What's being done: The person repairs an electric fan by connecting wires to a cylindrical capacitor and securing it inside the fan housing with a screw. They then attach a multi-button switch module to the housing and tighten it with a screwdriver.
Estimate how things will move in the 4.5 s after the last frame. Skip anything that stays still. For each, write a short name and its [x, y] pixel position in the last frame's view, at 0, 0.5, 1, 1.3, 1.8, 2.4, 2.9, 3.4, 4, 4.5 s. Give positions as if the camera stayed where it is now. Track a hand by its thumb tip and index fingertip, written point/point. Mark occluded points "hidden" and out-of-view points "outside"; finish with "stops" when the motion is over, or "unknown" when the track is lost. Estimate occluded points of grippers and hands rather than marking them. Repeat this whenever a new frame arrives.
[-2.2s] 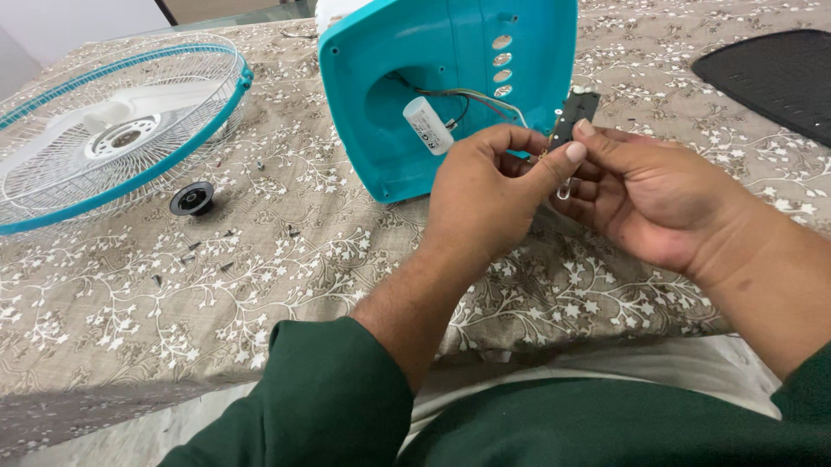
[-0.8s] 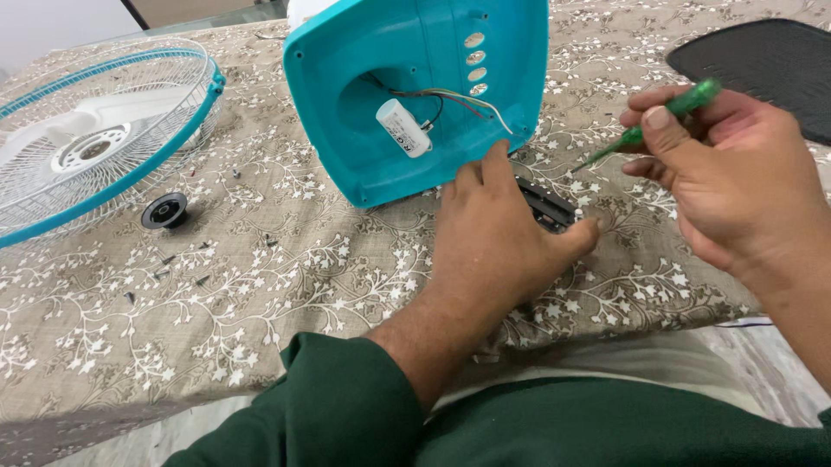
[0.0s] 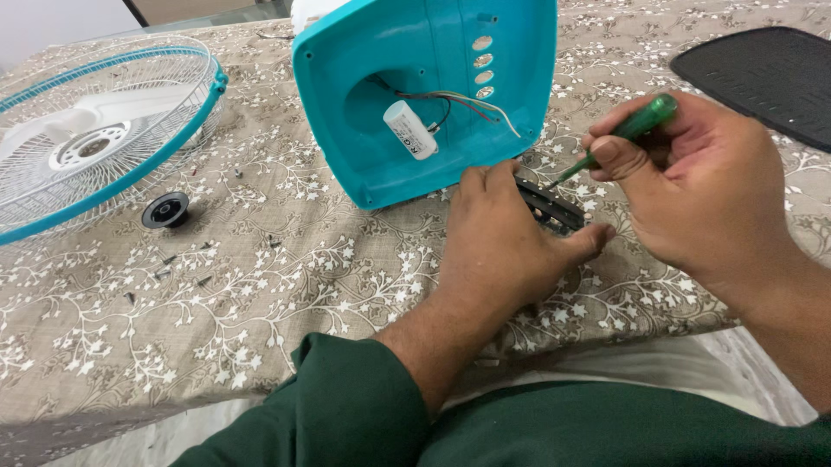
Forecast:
black multi-button switch module: [551, 209] [549, 208] [553, 209] [562, 210] [560, 214] [538, 192] [504, 193] stops
green-handled screwdriver: [617, 137] [612, 120] [660, 137] [602, 155] [599, 156] [582, 140] [552, 155] stops
left hand: [603, 237]/[503, 161] [598, 235]/[504, 157] [602, 245]/[512, 153] [601, 255]/[528, 147] [594, 262]/[530, 146] [559, 255]/[531, 132] [507, 247]/[503, 137] stops
right hand: [596, 149]/[599, 138] [608, 105]/[603, 105] [655, 108]/[639, 115] [579, 183]/[582, 199] [578, 188]/[573, 196] [560, 175]/[555, 181] [529, 187]/[533, 197] [536, 186]/[536, 198] stops

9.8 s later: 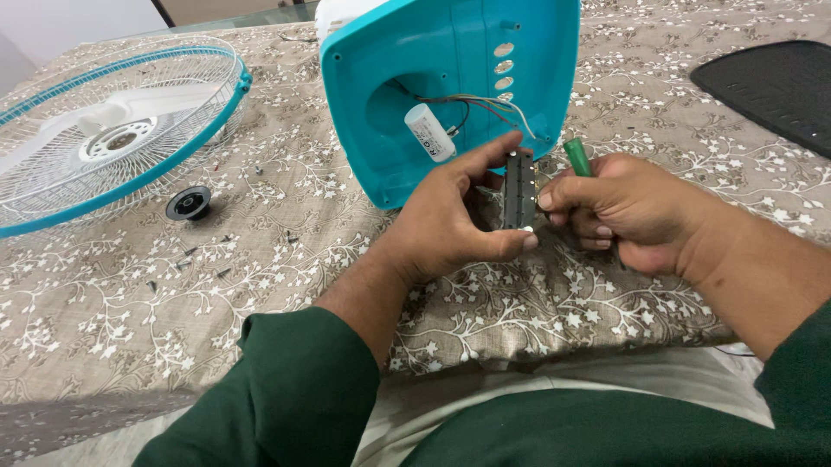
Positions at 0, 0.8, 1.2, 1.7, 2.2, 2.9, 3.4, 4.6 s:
left hand: [529, 247]/[518, 138] [524, 243]/[527, 142] [516, 240]/[525, 141] [521, 249]/[529, 146] stops

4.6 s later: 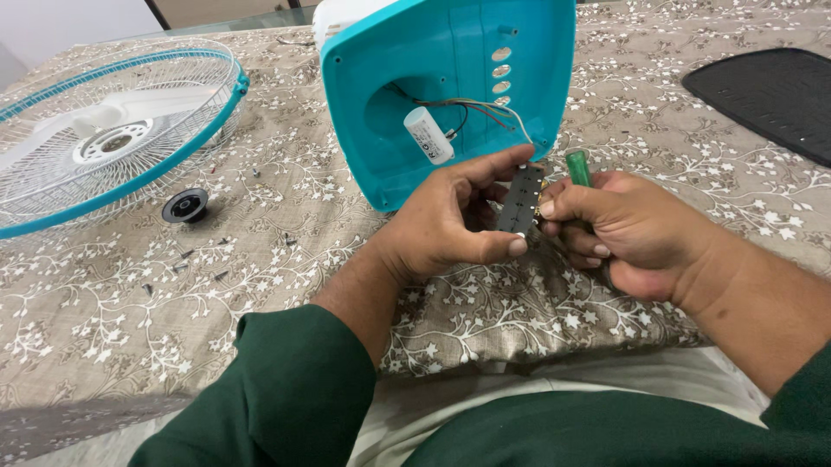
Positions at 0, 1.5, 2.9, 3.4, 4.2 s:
green-handled screwdriver: [579, 173] [590, 167] [586, 169] [605, 157] [596, 163]
right hand: [549, 207]/[551, 216] [552, 196]/[560, 213] [554, 203]/[555, 215] [569, 187]/[575, 198] [558, 193]/[565, 209]

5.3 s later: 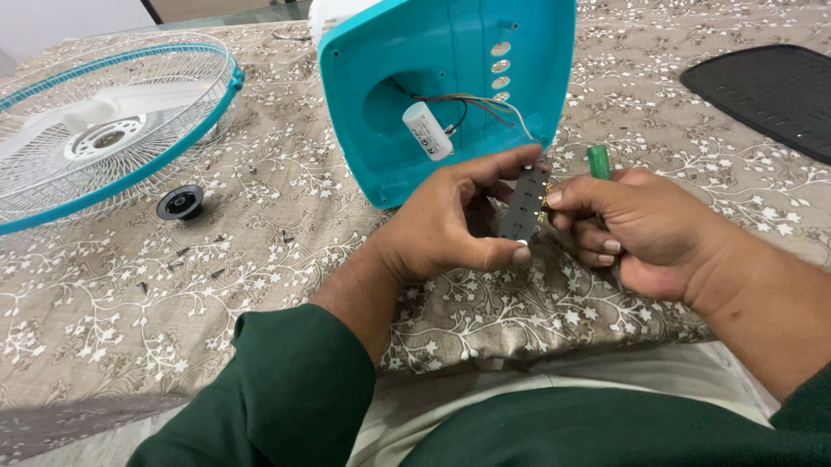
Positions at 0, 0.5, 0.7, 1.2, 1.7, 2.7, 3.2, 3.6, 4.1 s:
black multi-button switch module: [525, 204] [527, 202] [525, 204] [527, 202] [526, 203] [525, 204] [526, 205] [561, 154] [581, 100]
green-handled screwdriver: [600, 166] [597, 169] [596, 169] [600, 174] [588, 181] [596, 162] [623, 149] [643, 115] [683, 87]
left hand: [522, 259]/[538, 152] [524, 256]/[541, 151] [523, 260]/[540, 154] [527, 257]/[539, 149] [525, 258]/[538, 151] [523, 260]/[539, 153] [521, 266]/[537, 142] [550, 217]/[555, 53] [554, 145]/[540, 124]
right hand: [560, 198]/[569, 217] [563, 205]/[564, 212] [562, 205]/[563, 214] [562, 207]/[567, 219] [555, 221]/[560, 219] [560, 195]/[567, 207] [585, 179]/[576, 159] [591, 139]/[585, 129] [623, 98]/[620, 71]

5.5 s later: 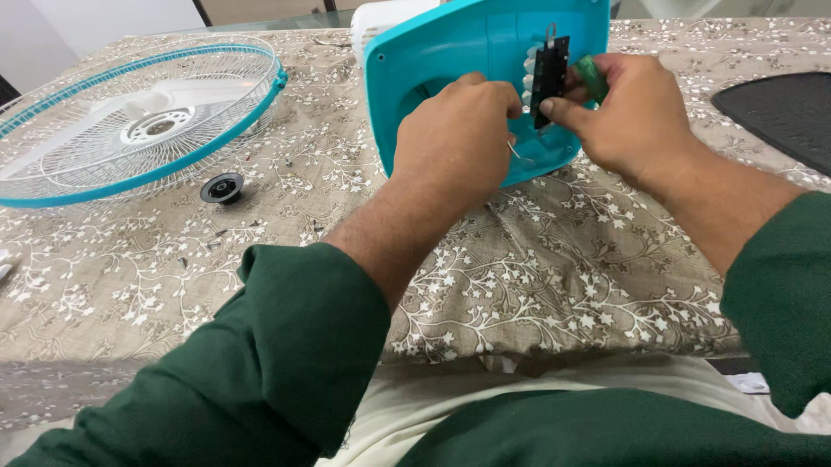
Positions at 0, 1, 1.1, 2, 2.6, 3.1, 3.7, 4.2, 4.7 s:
green-handled screwdriver: [592, 79] [586, 79] [586, 81] [584, 85] [584, 85] [582, 91] [579, 90] [577, 77] [586, 78]
left hand: [508, 142]/[513, 114] [504, 150]/[500, 121] [504, 150]/[500, 122] [499, 127]/[521, 83] [542, 63]/[533, 40] [548, 49]/[543, 32] [546, 45]/[526, 14] [509, 47]/[512, 21] [511, 41]/[517, 27]
right hand: [548, 111]/[564, 97] [547, 109]/[570, 98] [546, 110]/[564, 97] [550, 116]/[568, 102] [548, 113]/[569, 99] [549, 114]/[569, 101] [549, 110]/[571, 100] [540, 108]/[569, 93] [550, 107]/[579, 79]

